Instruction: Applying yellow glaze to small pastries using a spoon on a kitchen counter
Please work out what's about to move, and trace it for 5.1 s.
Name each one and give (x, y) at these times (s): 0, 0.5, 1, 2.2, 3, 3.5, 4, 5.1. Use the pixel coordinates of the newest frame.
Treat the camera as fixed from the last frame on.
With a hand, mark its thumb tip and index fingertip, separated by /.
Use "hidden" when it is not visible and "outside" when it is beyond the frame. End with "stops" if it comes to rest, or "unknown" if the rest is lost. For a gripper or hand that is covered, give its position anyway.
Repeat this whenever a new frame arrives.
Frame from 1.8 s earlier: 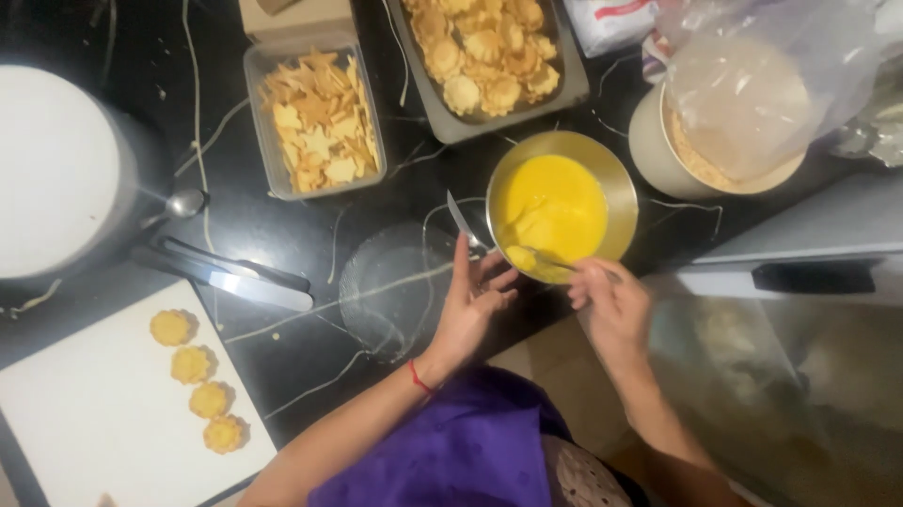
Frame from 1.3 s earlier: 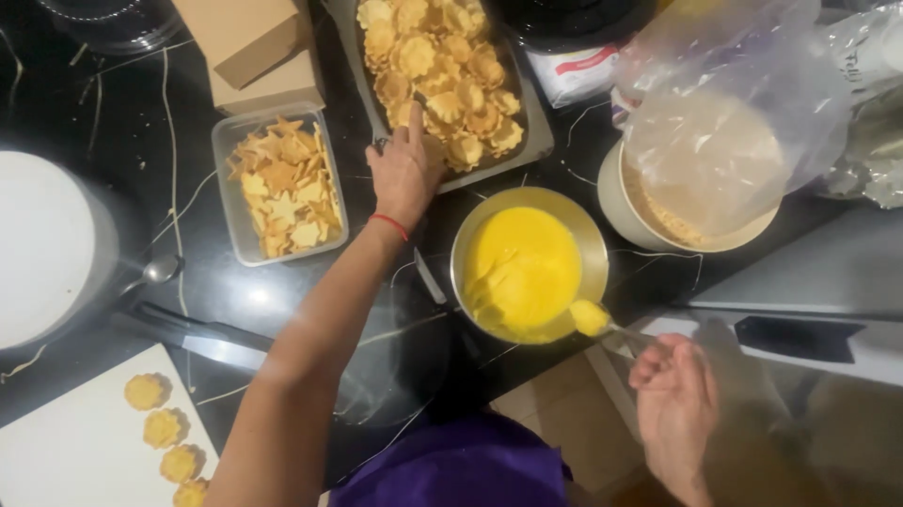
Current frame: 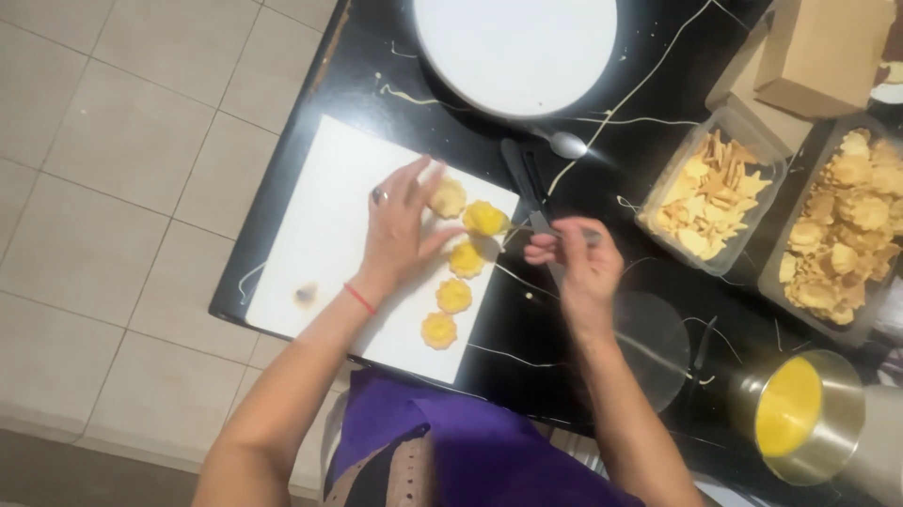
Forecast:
metal glazing spoon: (533, 230) (496, 198) (499, 215) (484, 203) (494, 188) (481, 180) (574, 177) (813, 437)
left hand: (466, 236)/(442, 167) (473, 251)/(476, 190) (454, 210)/(460, 196) (450, 212)/(440, 148) (448, 219)/(440, 140) (446, 211)/(435, 130) (448, 222)/(428, 142) (743, 438)/(764, 354)
right hand: (571, 226)/(558, 224) (521, 187)/(512, 191) (516, 216)/(514, 217) (493, 200)/(494, 202) (511, 182)/(508, 188) (485, 178)/(483, 184) (632, 185)/(606, 181) (829, 455)/(818, 441)

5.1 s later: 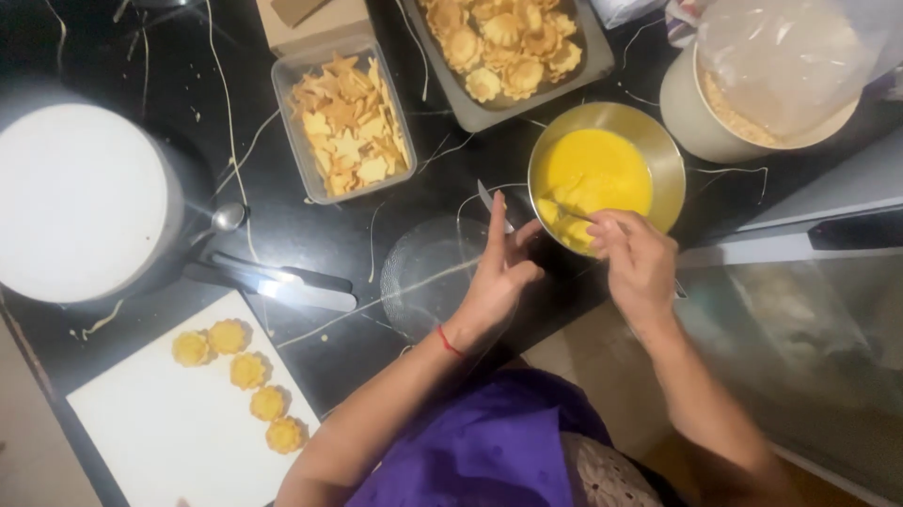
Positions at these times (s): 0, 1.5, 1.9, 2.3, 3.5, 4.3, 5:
metal glazing spoon: (586, 217) (310, 340) (210, 394) (194, 406) (198, 399) (155, 412) (174, 407)
small fluted tart shell: hidden (196, 419) (133, 460) (133, 460) (178, 416) (179, 419) (185, 414)
left hand: (543, 276)/(494, 195) (204, 417)/(135, 417) (215, 430)/(174, 416) (234, 431)/(186, 405) (228, 398)/(143, 398) (215, 410)/(120, 406) (225, 403)/(124, 415)
right hand: (608, 219)/(594, 215) (322, 327)/(324, 317) (212, 385)/(218, 379) (190, 398)/(201, 392) (196, 397)/(203, 393) (156, 415)/(163, 411) (167, 410)/(179, 402)

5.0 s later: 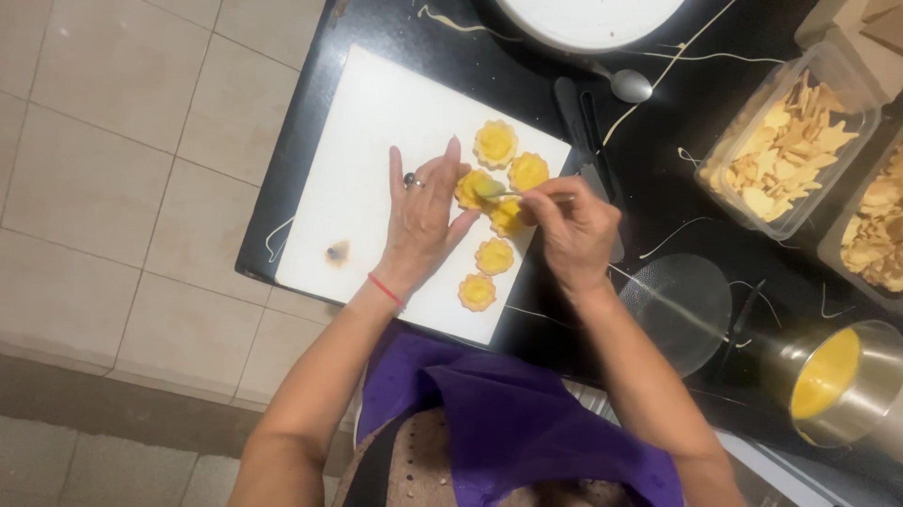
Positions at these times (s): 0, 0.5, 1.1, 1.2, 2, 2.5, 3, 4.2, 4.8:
metal glazing spoon: (525, 196) (521, 178) (509, 178) (531, 173) (837, 316) (883, 447) (846, 438) (824, 418) (855, 407)
left hand: (476, 206)/(457, 140) (477, 204)/(455, 134) (470, 202)/(449, 122) (472, 202)/(450, 120) (484, 203)/(449, 143) (754, 391)/(776, 301) (768, 405)/(779, 325) (854, 214)/outside (570, 154)/(554, 39)
right hand: (523, 193)/(528, 195) (521, 180)/(527, 176) (506, 188)/(505, 187) (532, 181)/(529, 181) outside/(885, 339) (877, 459)/(877, 447) (865, 459)/(854, 446) (837, 446)/(819, 424) (889, 450)/(878, 432)

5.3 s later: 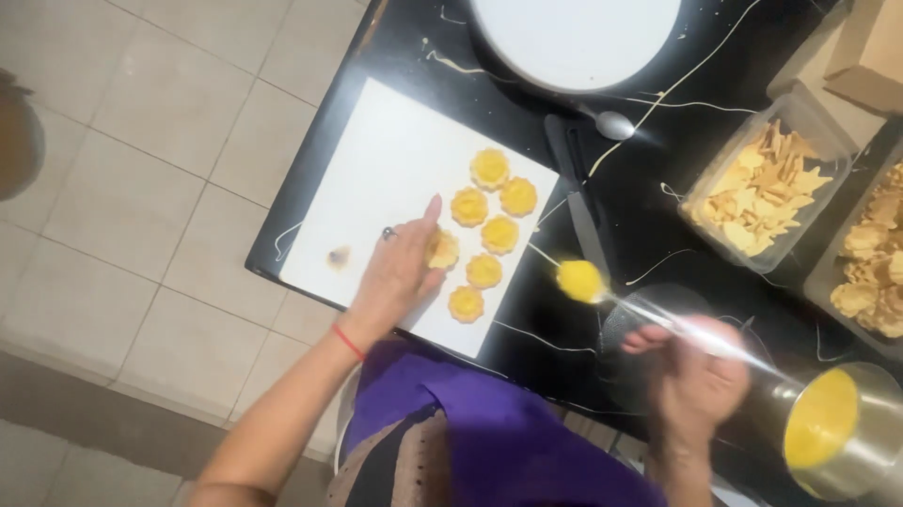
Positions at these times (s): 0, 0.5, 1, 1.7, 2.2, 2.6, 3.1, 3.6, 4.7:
metal glazing spoon: (642, 310) (490, 261) (490, 265) (481, 264) (490, 253) (467, 250) (480, 262) outside (810, 465)
left hand: (449, 268)/(433, 201) (470, 319)/(468, 255) (469, 299)/(458, 243) (452, 270)/(440, 215) (446, 267)/(435, 208) (443, 268)/(425, 199) (451, 268)/(428, 205) (561, 330)/(539, 244) (864, 334)/outside
right hand: (675, 326)/(681, 321) (511, 263)/(510, 260) (508, 264)/(508, 265) (489, 267)/(492, 267) (496, 258)/(496, 254) (464, 260)/(464, 257) (471, 259)/(482, 260) outside outside/(832, 493)

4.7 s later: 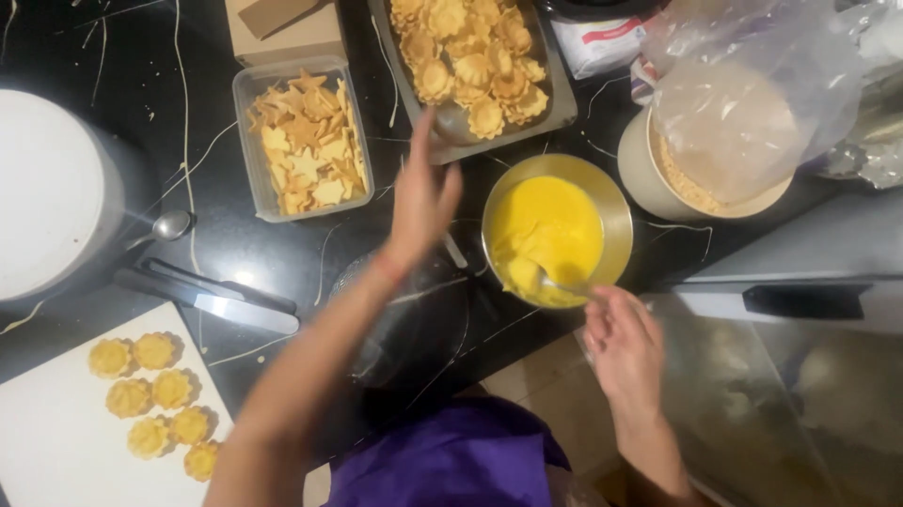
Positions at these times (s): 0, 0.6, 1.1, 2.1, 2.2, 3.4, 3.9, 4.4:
metal glazing spoon: (564, 286) (654, 309) (506, 291) (151, 477) (153, 475) (110, 498) outside (110, 487)
small fluted tart shell: hidden hidden (103, 431) outside outside (144, 506) stops
left hand: (460, 171)/(433, 104) (448, 51)/outside (116, 422)/(24, 418) outside/(149, 497) outside/(144, 497) (185, 493)/outside (187, 497)/outside (183, 497)/outside
right hand: (616, 298)/(598, 289) (703, 320)/(683, 314) (536, 283)/(535, 279) (140, 456)/(150, 456) (142, 452)/(149, 454) (99, 491)/(109, 483) (83, 496)/(102, 490) (105, 477)/(110, 473)

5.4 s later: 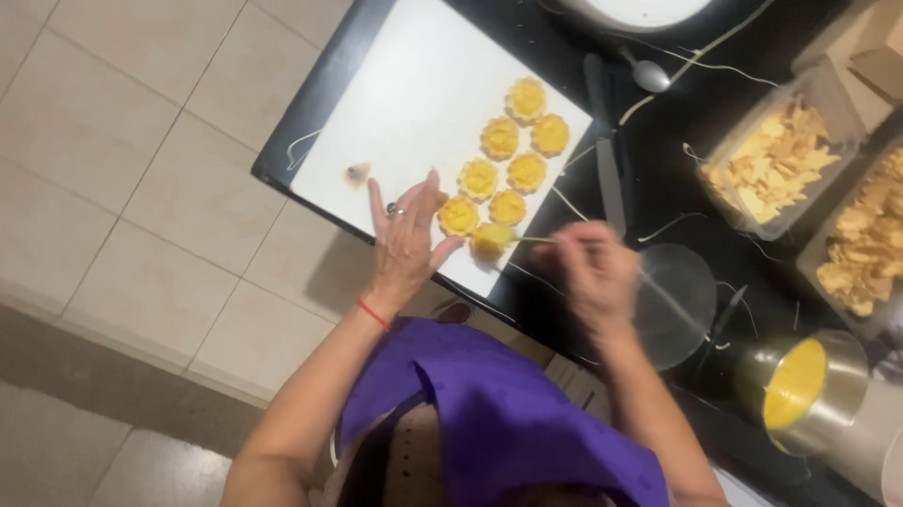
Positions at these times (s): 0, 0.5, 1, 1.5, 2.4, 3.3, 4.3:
metal glazing spoon: (536, 239) (891, 441) (798, 404) (799, 434) (801, 493) (655, 192) (544, 64)
left hand: (462, 237)/(436, 175) (693, 342)/(694, 281) (738, 394)/(762, 323) (736, 386)/(760, 315) (886, 225)/outside (465, 62)/outside (506, 92)/(498, 61)
right hand: (556, 234)/(556, 238) outside/(898, 457) (802, 411)/(783, 399) (819, 456)/(807, 443) outside (700, 199)/(687, 194) (581, 56)/(570, 57)

